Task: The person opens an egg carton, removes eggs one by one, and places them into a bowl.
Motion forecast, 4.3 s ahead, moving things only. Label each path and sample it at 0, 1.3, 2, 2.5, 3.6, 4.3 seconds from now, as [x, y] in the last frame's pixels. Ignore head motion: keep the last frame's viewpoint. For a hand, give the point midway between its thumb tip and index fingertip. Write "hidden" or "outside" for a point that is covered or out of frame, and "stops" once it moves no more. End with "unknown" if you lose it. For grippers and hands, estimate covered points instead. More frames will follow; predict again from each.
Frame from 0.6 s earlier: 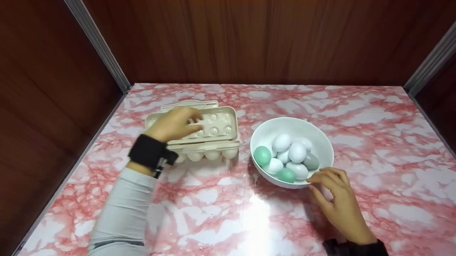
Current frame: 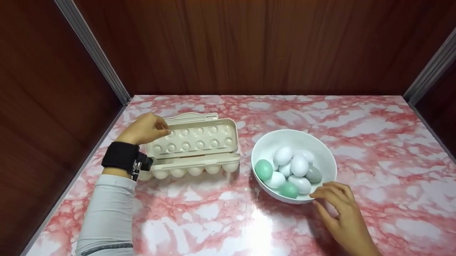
gray egg: hidden [151, 165] [150, 155] [177, 145] [307, 171] [317, 183]
left hand: [174, 130] [153, 162] [155, 154] [182, 146] [310, 170] [315, 179]

